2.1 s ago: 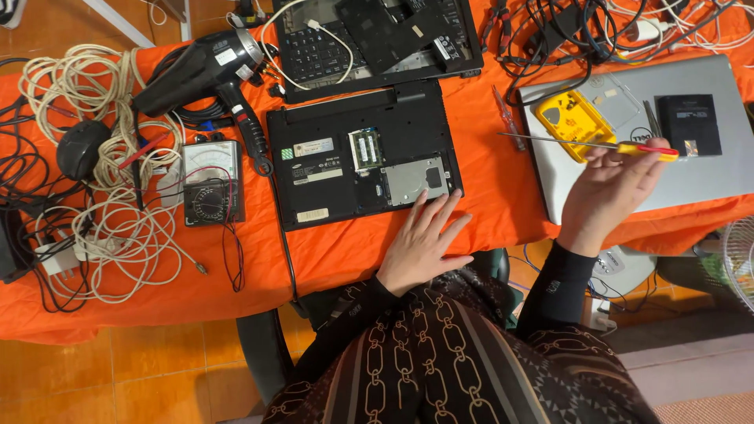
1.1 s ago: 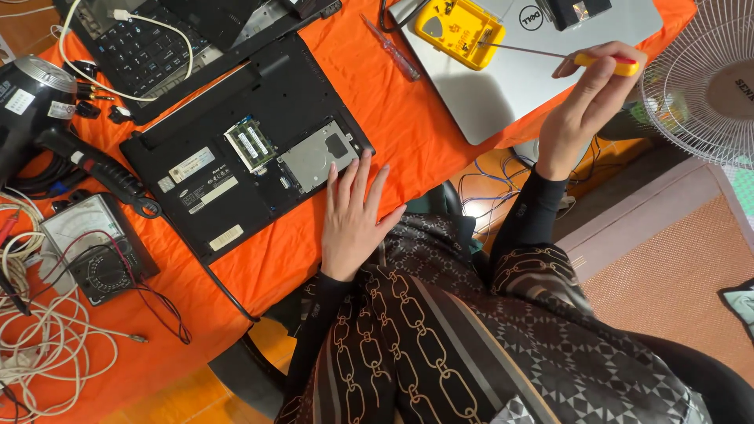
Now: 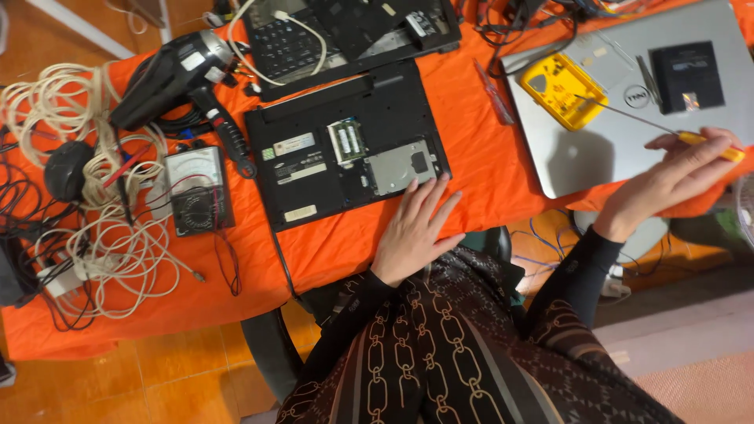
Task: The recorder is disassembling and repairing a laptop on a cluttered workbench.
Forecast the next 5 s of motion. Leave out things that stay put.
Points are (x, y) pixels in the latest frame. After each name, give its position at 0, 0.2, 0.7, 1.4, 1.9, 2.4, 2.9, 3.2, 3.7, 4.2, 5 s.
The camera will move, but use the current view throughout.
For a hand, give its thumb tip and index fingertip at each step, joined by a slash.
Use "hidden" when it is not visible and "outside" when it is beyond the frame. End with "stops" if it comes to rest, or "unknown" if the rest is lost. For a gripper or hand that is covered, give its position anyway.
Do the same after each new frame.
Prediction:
yellow and red handled screwdriver: (674, 133) (680, 132) (676, 127) (673, 126) (661, 131) (599, 128) (568, 137) (547, 146) (535, 150) (531, 152) (530, 154)
left hand: (464, 238)/(456, 190) (468, 237)/(458, 190) (472, 229)/(466, 187) (470, 229)/(463, 187) (469, 235)/(459, 189) (467, 232)/(455, 188) (468, 226)/(452, 187) (469, 225)/(452, 186) (468, 224)/(449, 193) (467, 229)/(447, 192) (467, 230)/(446, 195)
right hand: (722, 145)/(703, 134) (727, 147)/(714, 135) (723, 140)/(709, 127) (724, 140)/(702, 130) (713, 142)/(702, 129) (649, 134)/(627, 131) (617, 139)/(597, 137) (592, 139)/(576, 141) (572, 140)/(557, 146) (568, 141)/(557, 146) (564, 143)/(553, 148)

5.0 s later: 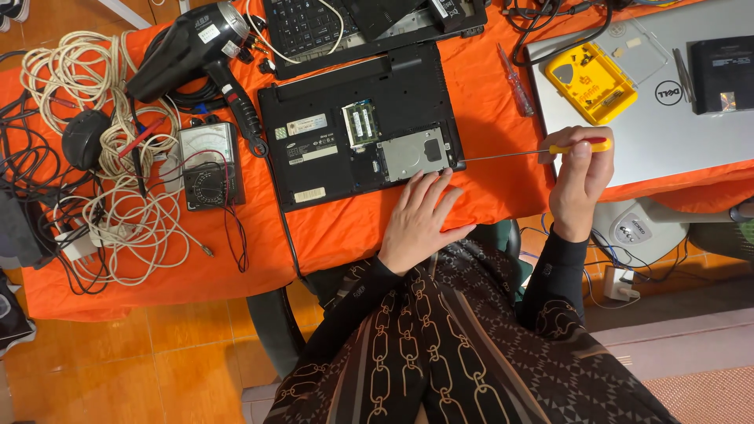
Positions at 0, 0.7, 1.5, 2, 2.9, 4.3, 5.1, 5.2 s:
yellow and red handled screwdriver: (544, 151) (546, 147) (547, 149) (527, 151) (489, 158) (483, 153) stops
right hand: (582, 141)/(569, 146) (587, 140)/(576, 142) (587, 143)/(573, 145) (546, 143)/(545, 142) (497, 157)/(500, 144) (492, 149)/(494, 136) stops

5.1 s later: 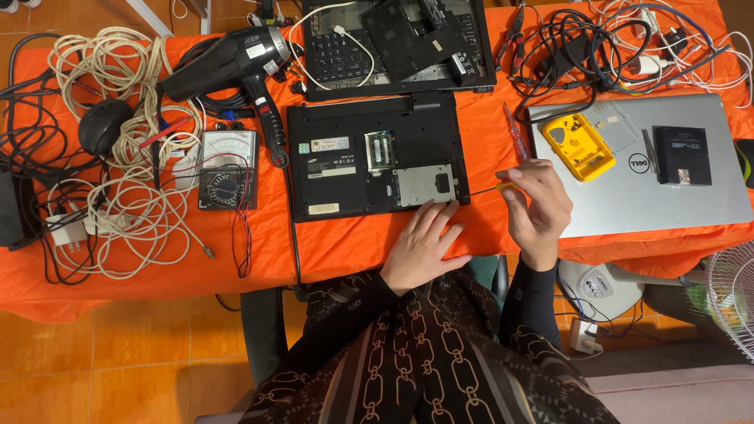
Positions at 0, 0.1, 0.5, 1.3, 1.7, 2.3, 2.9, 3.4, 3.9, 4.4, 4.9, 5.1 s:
yellow and red handled screwdriver: (495, 187) (494, 188) (496, 187) (497, 181) (494, 182) (496, 179) (496, 179) (497, 180) (494, 178) (492, 173) (499, 171) (501, 179)
left hand: (469, 258)/(456, 226) (468, 258)/(455, 226) (470, 257)/(457, 224) (472, 254)/(457, 221) (472, 255)/(457, 221) (466, 260)/(460, 223) (450, 256)/(462, 222) stops
right hand: (504, 184)/(511, 170) (502, 183)/(511, 169) (502, 184)/(511, 170) (499, 178)/(508, 161) (494, 176)/(501, 161) (500, 174)/(505, 155) (505, 176)/(509, 159) (505, 172)/(512, 158) (500, 174)/(505, 159) (496, 166)/(500, 151) (502, 173)/(513, 157) (492, 172)/(510, 157)

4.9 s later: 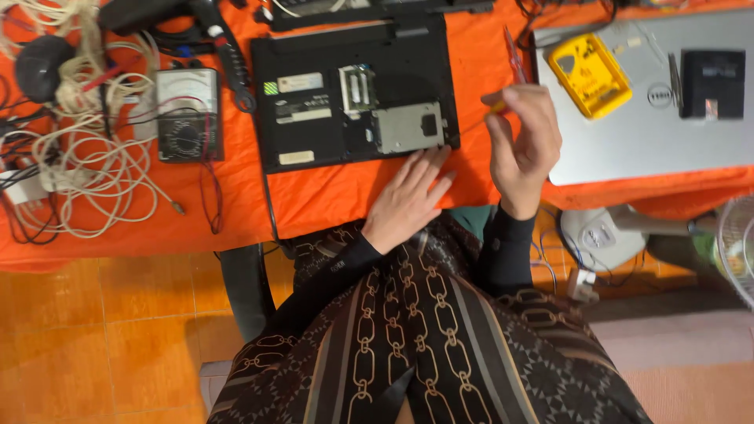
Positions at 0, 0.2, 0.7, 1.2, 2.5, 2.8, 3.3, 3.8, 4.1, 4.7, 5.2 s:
yellow and red handled screwdriver: (488, 113) (490, 122) (485, 120) (478, 123) (477, 128) (478, 127) (479, 124) stops
right hand: (492, 116)/(503, 94) (480, 115)/(499, 95) (495, 111)/(494, 95) (479, 114)/(489, 98) (476, 121)/(488, 103) (491, 120)/(495, 98) (487, 118)/(497, 97) (485, 118)/(495, 97) (485, 119)/(496, 98) (485, 116)/(495, 95) (476, 118)/(493, 96)

